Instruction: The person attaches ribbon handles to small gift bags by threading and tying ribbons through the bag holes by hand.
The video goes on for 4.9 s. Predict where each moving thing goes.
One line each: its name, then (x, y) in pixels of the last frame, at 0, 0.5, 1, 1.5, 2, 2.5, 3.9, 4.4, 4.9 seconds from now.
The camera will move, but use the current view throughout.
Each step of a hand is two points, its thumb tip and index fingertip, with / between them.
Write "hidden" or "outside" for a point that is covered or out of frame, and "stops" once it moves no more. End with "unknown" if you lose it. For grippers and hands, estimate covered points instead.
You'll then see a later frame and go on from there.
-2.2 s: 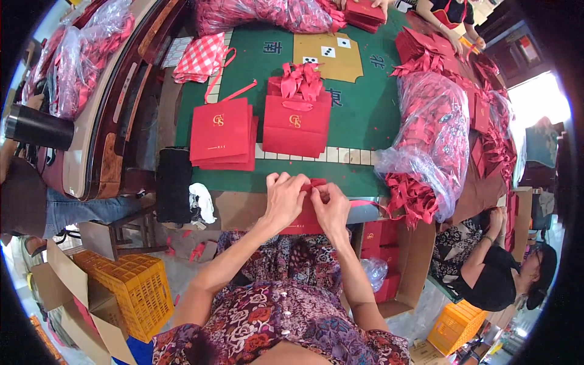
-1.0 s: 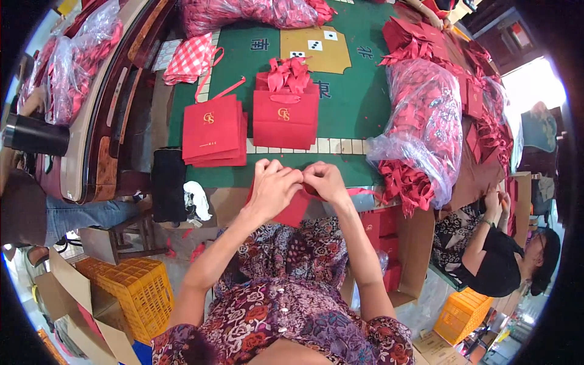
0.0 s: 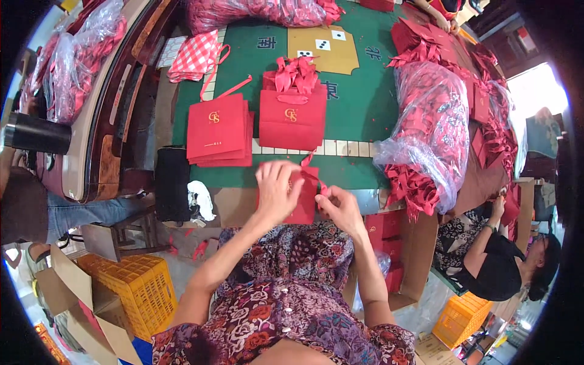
red paper gift bag with gold logo: (292, 194) (291, 191) (291, 191) (286, 194) (286, 198) (300, 202) (301, 210) stops
red ribbon: (323, 189) (326, 202) (333, 187) (334, 183) (335, 180) (337, 186) (306, 200) (313, 191) (309, 184)
left hand: (302, 183)/(297, 171) (294, 217)/(294, 213) (291, 203)/(294, 202) (277, 181)/(278, 167) (277, 181)/(279, 173) (280, 183)/(281, 179) (285, 183)/(283, 178) (300, 172)/(294, 170) (304, 175)/(300, 173)
right hand: (317, 197)/(322, 203) (332, 187)/(336, 196) (291, 212)/(294, 199) (291, 191)/(295, 188) (292, 181)/(297, 182) (289, 188)/(295, 189) (325, 161)/(326, 162) (312, 167)/(316, 169) (309, 169)/(308, 167)

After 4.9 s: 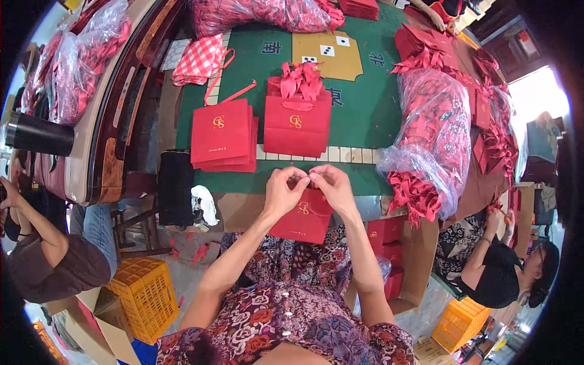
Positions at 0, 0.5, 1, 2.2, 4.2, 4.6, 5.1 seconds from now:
red paper gift bag with gold logo: (302, 214) (312, 193) (301, 209) (292, 193) (303, 205) (304, 209) (300, 212)
red ribbon: (312, 190) (336, 183) (341, 179) (313, 167) stops
red ribbon: hidden hidden hidden (352, 202) (357, 196) (363, 199) (325, 207)
left hand: (307, 180)/(303, 179) (302, 197)/(289, 168) (285, 217)/(282, 188) (316, 212)/(320, 205) (303, 189)/(308, 182) (303, 191)/(305, 183) (313, 202)/(316, 197)
right hand: (312, 175)/(311, 173) (342, 164)/(338, 166) (351, 156)/(349, 153) (323, 215)/(324, 211) (313, 188)/(319, 188) (313, 193)/(318, 183) (322, 193)/(320, 191)

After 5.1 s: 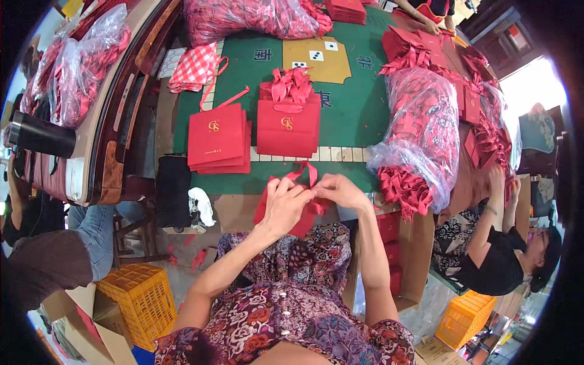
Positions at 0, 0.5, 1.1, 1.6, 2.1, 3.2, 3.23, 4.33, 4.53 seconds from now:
red paper gift bag with gold logo: (294, 210) (295, 209) (296, 200) (287, 191) (287, 191) (287, 191) (287, 191) (287, 204) (286, 205)
red ribbon: (318, 206) (326, 211) (327, 195) (325, 201) (328, 197) (322, 188) (321, 189) (326, 191) (330, 185)
left hand: (307, 201)/(309, 196) (313, 206)/(309, 199) (306, 186)/(301, 174) (301, 224)/(307, 229) (303, 216)/(300, 206) (295, 211)/(291, 202) (293, 208)/(289, 199) (280, 190)/(278, 185) (284, 194)/(278, 186)
right hand: (315, 192)/(313, 191) (320, 167)/(319, 170) (324, 197)/(324, 196) (328, 182)/(331, 180) (328, 184)/(331, 183) (297, 218)/(298, 211) (296, 216)/(298, 209) (285, 195)/(290, 192) (293, 189)/(294, 183)

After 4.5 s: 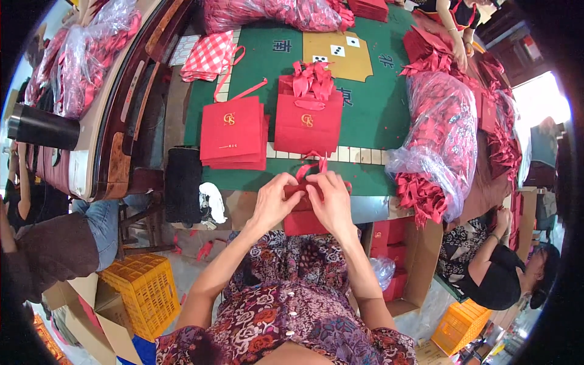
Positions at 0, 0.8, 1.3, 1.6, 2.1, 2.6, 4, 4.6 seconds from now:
red paper gift bag with gold logo: (306, 208) (307, 218) (306, 216) (306, 218) (306, 218) (307, 218) (317, 207) (309, 124)
red ribbon: (348, 187) (308, 196) (324, 185) (322, 176) (323, 178) (324, 173) (346, 168) (308, 96)
left hand: (301, 193)/(294, 184) (302, 195)/(299, 191) (304, 179)/(297, 172) (307, 179)/(302, 177) (308, 180)/(302, 179) (312, 181)/(309, 179) (311, 207)/(304, 182) (299, 129)/(273, 103)
right hand: (310, 189)/(312, 182) (308, 172)/(312, 174) (336, 170)/(341, 173) (329, 173)/(334, 174) (335, 178)/(340, 177) (327, 179)/(330, 181) (365, 150)/(359, 151) (351, 185)/(350, 181)

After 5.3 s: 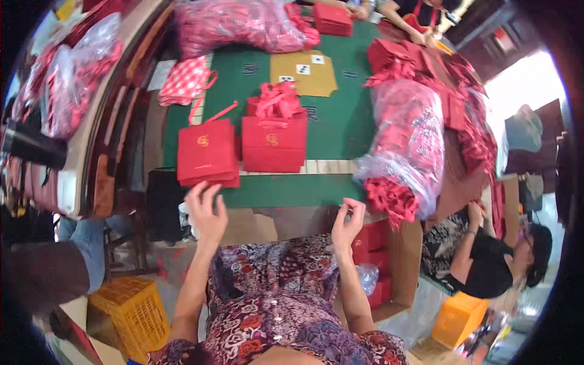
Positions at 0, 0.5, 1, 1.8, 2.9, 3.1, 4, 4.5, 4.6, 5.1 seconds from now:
red paper gift bag with gold logo: (204, 149) (211, 161) (278, 215) (287, 216) (291, 222) (292, 225) (291, 225) (278, 214) (280, 212) (276, 209)
red ribbon: hidden hidden (347, 191) (345, 208) (346, 206) (346, 206) (310, 222) (299, 206) (301, 207) (310, 216)
left hand: (218, 197)/(216, 185) (213, 194)/(222, 174) (275, 244)/(289, 232) (290, 209)/(287, 189) (293, 212)/(297, 202) (293, 212)/(295, 202) (302, 220)/(301, 214) (285, 198)/(279, 192) (286, 195)/(279, 189) (312, 236)/(306, 219)
right hand: (346, 205)/(346, 200) (376, 199)/(381, 197) (318, 213)/(325, 214) (304, 207)/(307, 202) (300, 206)/(307, 203) (300, 206)/(306, 201) (305, 199)/(303, 200) (313, 226)/(316, 217) (314, 227)/(318, 221) (316, 214)/(322, 211)

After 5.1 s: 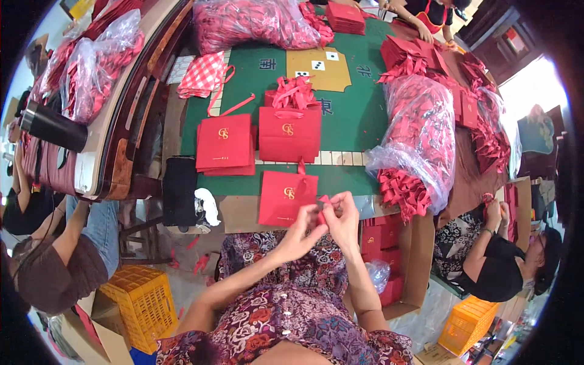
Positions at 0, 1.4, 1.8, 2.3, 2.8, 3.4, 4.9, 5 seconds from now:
red paper gift bag with gold logo: (287, 198) (289, 201) (291, 206) (293, 211) (296, 211) (300, 208) (298, 217) (297, 217)
red ribbon: (321, 205) (304, 174) (302, 177) (299, 178) (299, 178) (300, 177) (301, 209) (300, 210)
left hand: (322, 226)/(316, 209) (279, 191)/(278, 173) (280, 191)/(279, 182) (278, 189)/(279, 188) (281, 190)/(282, 189) (284, 190)/(285, 188) (287, 190)/(283, 185) (285, 188)/(282, 183)
right hand: (327, 204)/(333, 201) (296, 192)/(298, 190) (294, 191)/(296, 188) (294, 196)/(297, 193) (292, 197)/(297, 194) (293, 196)/(295, 191) (314, 161)/(318, 163) (314, 163)/(319, 165)

